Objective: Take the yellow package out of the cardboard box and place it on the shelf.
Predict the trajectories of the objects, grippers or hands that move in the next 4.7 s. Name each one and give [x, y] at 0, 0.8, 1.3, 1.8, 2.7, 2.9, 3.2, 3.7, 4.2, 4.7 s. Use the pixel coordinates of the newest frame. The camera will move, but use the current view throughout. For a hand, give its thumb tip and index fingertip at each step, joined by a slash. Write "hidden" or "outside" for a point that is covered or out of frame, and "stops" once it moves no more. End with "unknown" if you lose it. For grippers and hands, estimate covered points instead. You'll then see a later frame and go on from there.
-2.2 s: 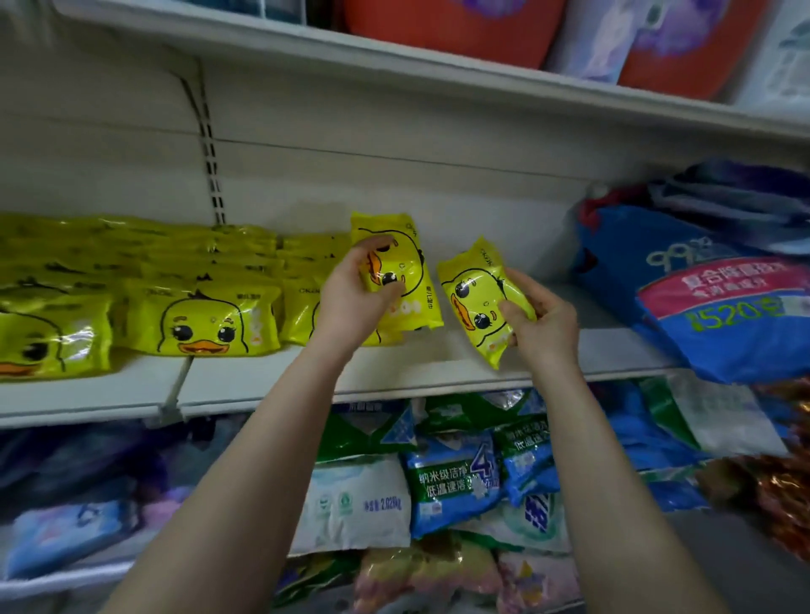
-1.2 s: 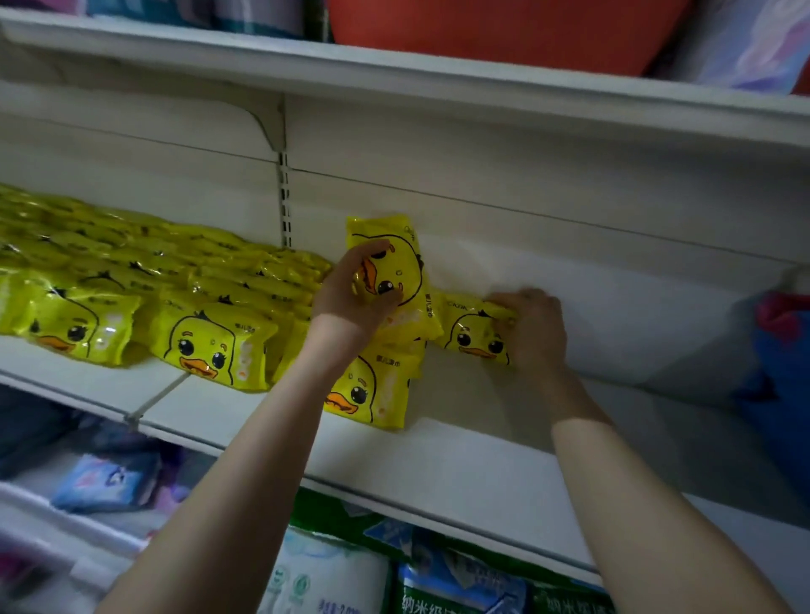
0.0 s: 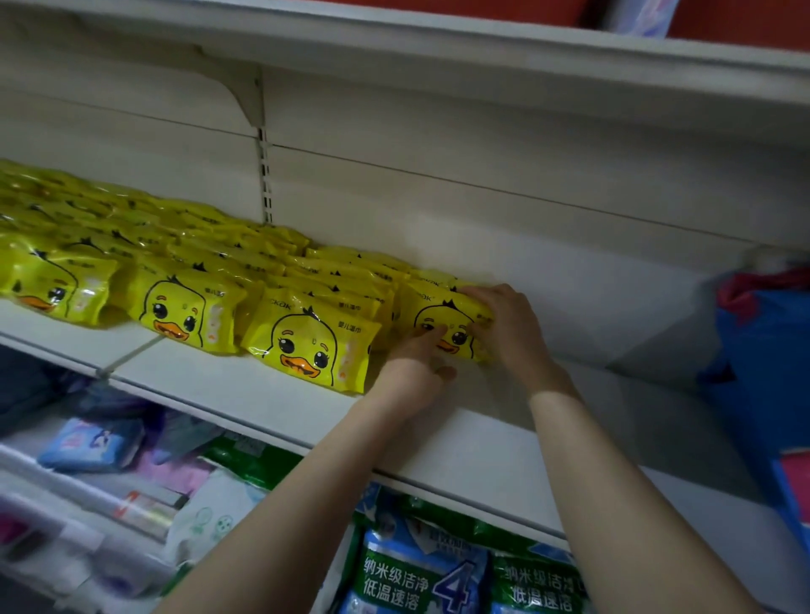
left hand: [453, 368]/[443, 322] [298, 290]/[310, 251] outside outside outside outside outside outside outside outside
right hand: [471, 327]/[460, 289] [348, 277]/[344, 237] outside outside outside outside outside outside outside outside

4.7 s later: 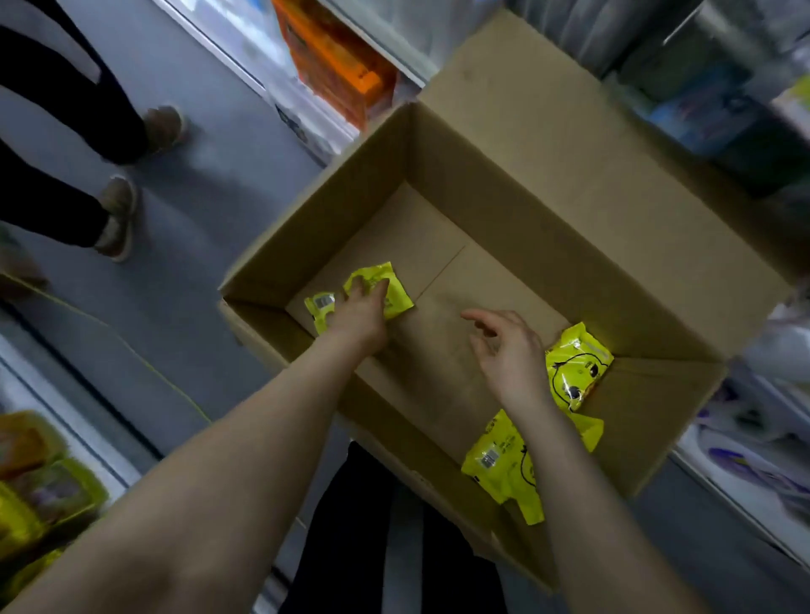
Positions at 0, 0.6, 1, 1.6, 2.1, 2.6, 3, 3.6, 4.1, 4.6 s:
yellow duck package: [361, 295] [416, 293] [469, 298] [457, 275] [439, 280] [430, 298] [444, 324] [679, 401] hidden hidden
yellow duck package: [576, 365] [576, 365] [567, 354] [491, 324] [484, 334] [486, 334] [498, 365] outside hidden hidden
left hand: [379, 335]/[382, 277] [407, 324]/[434, 270] [457, 325]/[475, 276] [454, 286]/[444, 264] [438, 267]/[421, 254] [439, 301]/[419, 287] [448, 335]/[435, 307] [634, 425]/[712, 335] unknown
right hand: [475, 342]/[463, 314] [518, 353]/[519, 320] [547, 363]/[589, 352] [492, 328]/[537, 318] [505, 336]/[497, 288] [481, 363]/[519, 311] [497, 383]/[510, 370] outside unknown

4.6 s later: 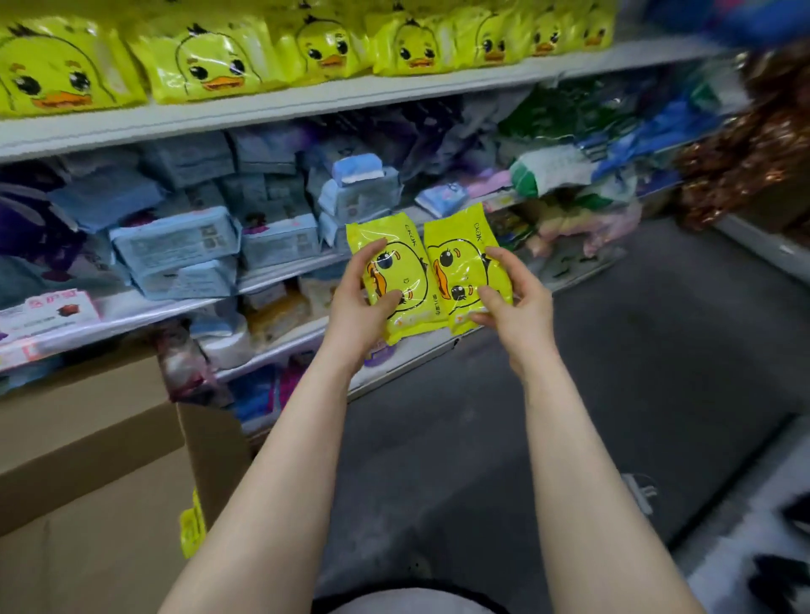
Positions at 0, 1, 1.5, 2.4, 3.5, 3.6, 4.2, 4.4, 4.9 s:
yellow duck package: [395, 276] [648, 142] [695, 106] [674, 10] outside outside outside [629, 8] [619, 11]
yellow duck package: [466, 268] [716, 134] [756, 97] [717, 18] [595, 16] [595, 16] outside stops
left hand: [400, 299]/[389, 243] [646, 152]/[662, 109] [696, 113]/[710, 77] [669, 25]/outside outside outside [637, 20]/outside [626, 29]/[613, 8] [623, 29]/[606, 8]
right hand: [481, 294]/[485, 249] [717, 162]/[745, 122] [753, 120]/[781, 83] [715, 38]/[732, 5] [605, 15]/[595, 0] [607, 14]/outside [640, 6]/outside [627, 12]/outside [619, 19]/outside

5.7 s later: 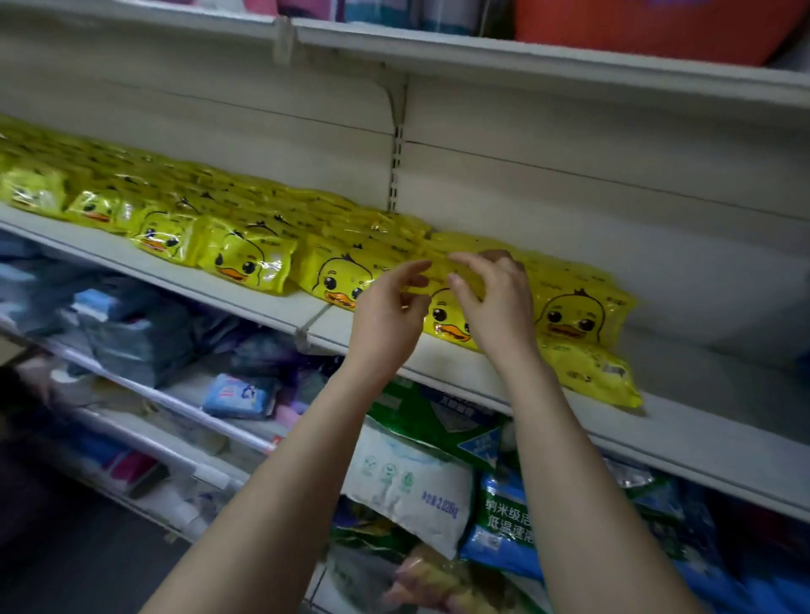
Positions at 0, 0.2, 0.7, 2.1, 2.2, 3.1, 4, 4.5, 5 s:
left hand: [423, 297]/[431, 264] [324, 287]/[330, 256] [14, 309]/[22, 275] outside outside outside outside outside outside
right hand: [451, 275]/[450, 256] [352, 273]/[351, 254] [55, 301]/[53, 282] outside outside outside outside outside outside

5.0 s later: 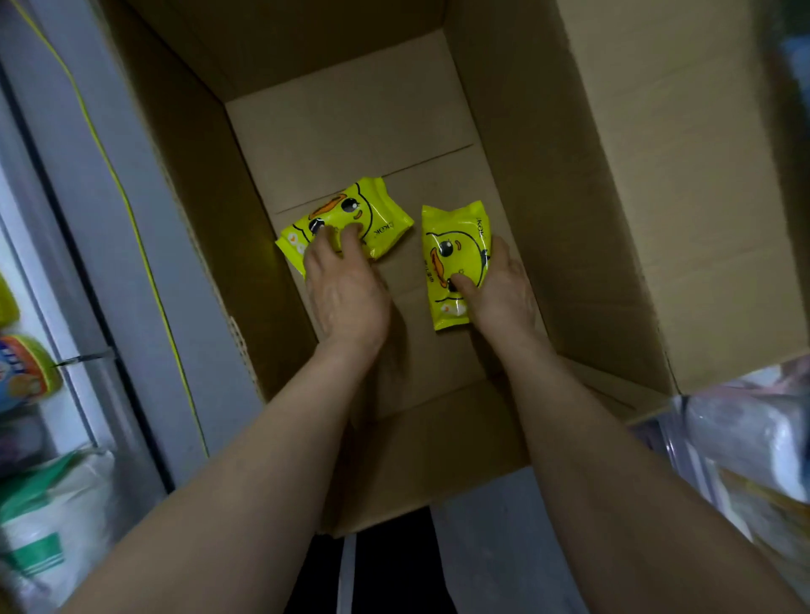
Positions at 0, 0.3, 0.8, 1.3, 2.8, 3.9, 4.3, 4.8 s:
yellow duck package: [456, 263] [435, 268] [458, 282] [583, 403] hidden hidden hidden hidden
yellow duck package: [344, 228] [355, 225] [391, 290] [420, 369] hidden hidden hidden hidden
left hand: [360, 266]/[347, 226] [339, 223]/[335, 184] [383, 292]/[380, 230] [415, 350]/[440, 273] unknown
right hand: [453, 275]/[494, 238] [427, 284]/[471, 257] [451, 295]/[482, 245] [541, 386]/[618, 333] unknown

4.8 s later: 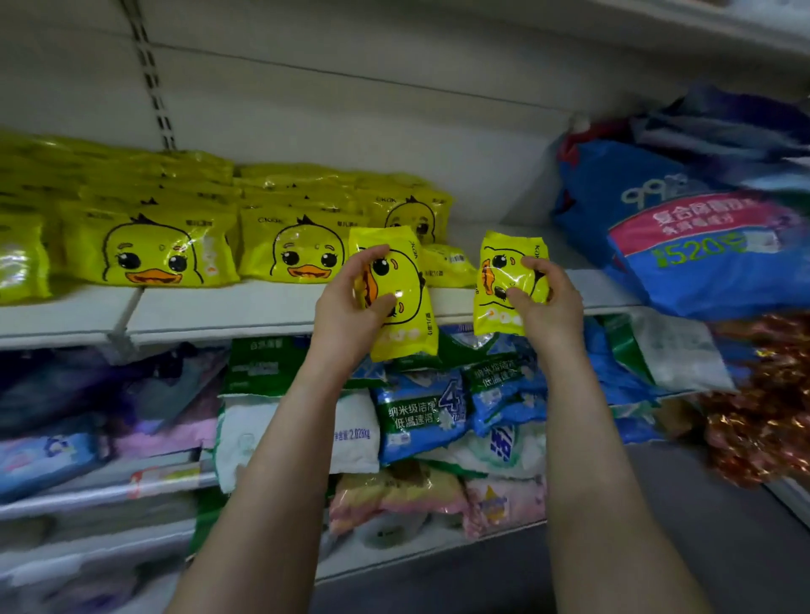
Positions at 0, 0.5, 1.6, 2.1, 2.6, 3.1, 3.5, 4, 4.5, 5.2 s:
yellow duck package: [445, 266] [445, 266] [465, 230] [498, 211] [561, 178] stops
yellow duck package: [511, 284] [517, 265] [553, 255] [553, 255] [553, 255] [553, 255] [553, 255] [586, 238] [525, 231] [498, 238]
yellow duck package: [395, 291] [418, 262] [401, 265] [412, 254] [430, 242] [423, 241] [433, 247] [435, 246] [430, 232] [422, 211]
left hand: [392, 297]/[389, 248] [417, 264]/[416, 217] [396, 266]/[388, 219] [412, 257]/[398, 214] [430, 245]/[414, 204] [428, 260]/[404, 226] [424, 267]/[401, 233] [435, 267]/[437, 229] [422, 264]/[380, 210] [420, 270]/[388, 220]
right hand: [509, 288]/[519, 261] [516, 266]/[513, 245] [437, 219]/[435, 202] [438, 236]/[430, 209] [453, 201]/[457, 197] [451, 240]/[435, 204] [505, 214]/[507, 201] [513, 227]/[524, 202] [425, 241]/[416, 204] [447, 263]/[447, 204]

